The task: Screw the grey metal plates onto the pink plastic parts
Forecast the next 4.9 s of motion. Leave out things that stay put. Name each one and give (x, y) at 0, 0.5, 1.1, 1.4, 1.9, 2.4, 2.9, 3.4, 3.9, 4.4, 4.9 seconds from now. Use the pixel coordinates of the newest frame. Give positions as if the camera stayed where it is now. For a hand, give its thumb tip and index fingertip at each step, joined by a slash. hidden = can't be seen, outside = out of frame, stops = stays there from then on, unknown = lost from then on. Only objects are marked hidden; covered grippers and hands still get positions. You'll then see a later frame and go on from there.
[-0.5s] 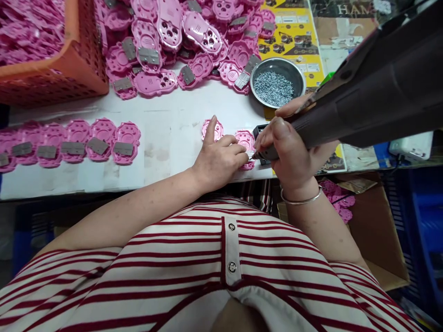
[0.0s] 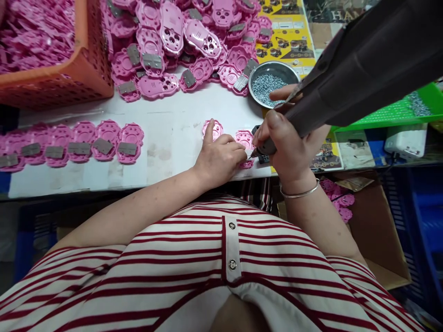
dark grey electric screwdriver: (356, 78) (359, 92) (365, 145) (366, 149) (364, 152) (356, 145) (341, 123) (343, 113) (346, 104) (355, 140) (349, 142)
left hand: (243, 155)/(243, 160) (246, 155)/(244, 159) (249, 161)/(244, 164) (246, 159)/(246, 163) (249, 165)/(248, 165) (247, 162)/(244, 165) (242, 156)/(242, 160) (242, 156)/(241, 161) (243, 156)/(241, 160) (251, 163)/(239, 162) (250, 161)/(241, 163)
right hand: (267, 118)/(271, 100) (268, 115)/(269, 101) (334, 138)/(331, 113) (336, 133)/(346, 112) unknown

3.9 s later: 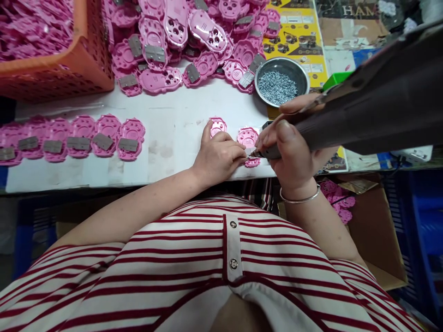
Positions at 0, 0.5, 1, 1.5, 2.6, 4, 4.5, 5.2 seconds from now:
dark grey electric screwdriver: (363, 106) (380, 147) (373, 148) (375, 152) (368, 150) hidden (366, 119) (381, 154)
left hand: (246, 156)/(244, 160) (255, 164)/(242, 162) (253, 161)/(244, 163) (250, 162)/(246, 165) (250, 164)/(244, 169) (246, 157)/(245, 160) stops
right hand: (272, 124)/(277, 107) (351, 129)/(351, 111) (332, 137)/(336, 113) (354, 134)/(354, 116) (330, 139)/(335, 117) unknown

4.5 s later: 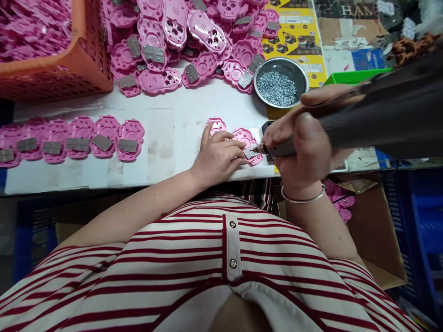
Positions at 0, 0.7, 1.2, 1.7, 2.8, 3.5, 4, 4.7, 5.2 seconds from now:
dark grey electric screwdriver: (363, 120) (378, 155) (378, 153) (394, 161) (356, 153) (355, 151) (355, 148) (337, 127) (331, 121)
pink plastic part with grey plate: (247, 147) (246, 146) (246, 147) (248, 149) (250, 135) stops
pink plastic part with grey plate: (217, 127) (217, 127) (217, 127) (217, 127) (220, 147) (223, 146) (222, 146) (227, 150) (226, 149)
left hand: (244, 157)/(242, 160) (244, 160)/(241, 162) (249, 166)/(241, 165) (258, 171)/(253, 147) (229, 163)/(222, 144) (222, 164)/(226, 159) (225, 151)/(223, 146) (234, 161)/(234, 155) (236, 159)/(232, 156)
right hand: (294, 116)/(299, 97) (345, 138)/(346, 118) (316, 160)/(330, 124) (351, 147)/(360, 121) (332, 132)/(344, 118) (333, 129)/(340, 115) (325, 134)/(314, 128) (282, 124)/(288, 101) (277, 122)/(280, 106)

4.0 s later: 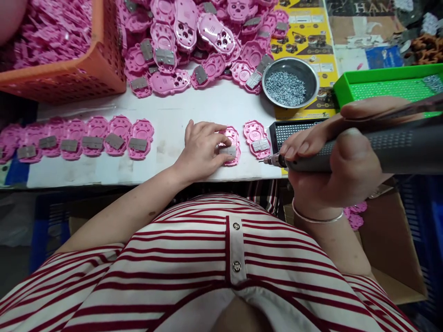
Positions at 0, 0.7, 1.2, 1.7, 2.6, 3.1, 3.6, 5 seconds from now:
dark grey electric screwdriver: (374, 148) (354, 126) (347, 120) (347, 114) (347, 90) (402, 150) (426, 139) (391, 167)
pink plastic part with grey plate: (230, 146) (236, 149) (235, 149) (233, 149) (234, 149) (243, 151) (255, 151) (248, 161)
left hand: (232, 151)/(230, 147) (241, 162)/(241, 156) (242, 160)/(239, 156) (242, 161)/(240, 157) (244, 159)/(242, 156) (262, 157)/(260, 143) (251, 161)/(246, 145) (258, 171)/(256, 172)
right hand: (342, 133)/(328, 127) (294, 123)/(300, 101) (289, 121)/(292, 105) (276, 123)/(290, 100) (263, 114)/(263, 100) (410, 117)/(421, 106) (386, 113)/(406, 95) (378, 152)/(384, 128)

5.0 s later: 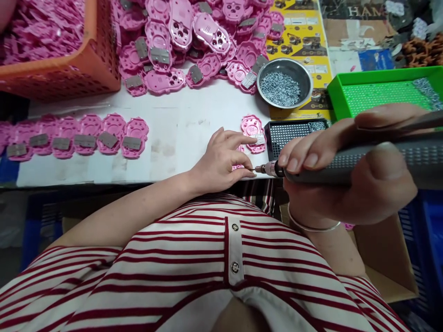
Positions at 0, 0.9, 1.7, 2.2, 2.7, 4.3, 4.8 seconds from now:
dark grey electric screwdriver: (370, 161) (337, 135) (337, 122) (341, 126) (346, 131) hidden (350, 169)
pink plastic part with grey plate: (239, 159) (234, 151) (234, 151) (234, 151) (235, 152) (235, 147) (234, 147)
left hand: (253, 170)/(251, 171) (237, 168)/(235, 155) (237, 167)/(234, 156) (237, 166)/(233, 159) (238, 168)/(233, 158) (249, 164)/(249, 166) (243, 165)/(242, 168)
right hand: (359, 147)/(364, 123) (273, 146)/(286, 112) (263, 136)/(267, 109) unknown

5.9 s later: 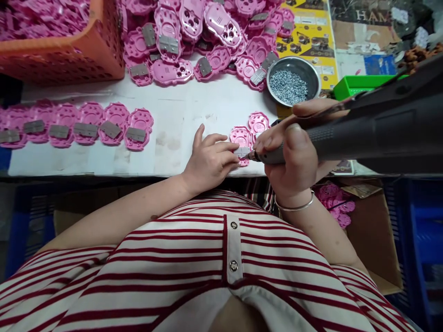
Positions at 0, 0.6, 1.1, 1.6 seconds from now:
dark grey electric screwdriver: (360, 132) (350, 99) (361, 121) (353, 130)
right hand: (278, 135)/(283, 105) (253, 125)/(255, 113) (301, 122)/(301, 99) (298, 130)/(300, 106)

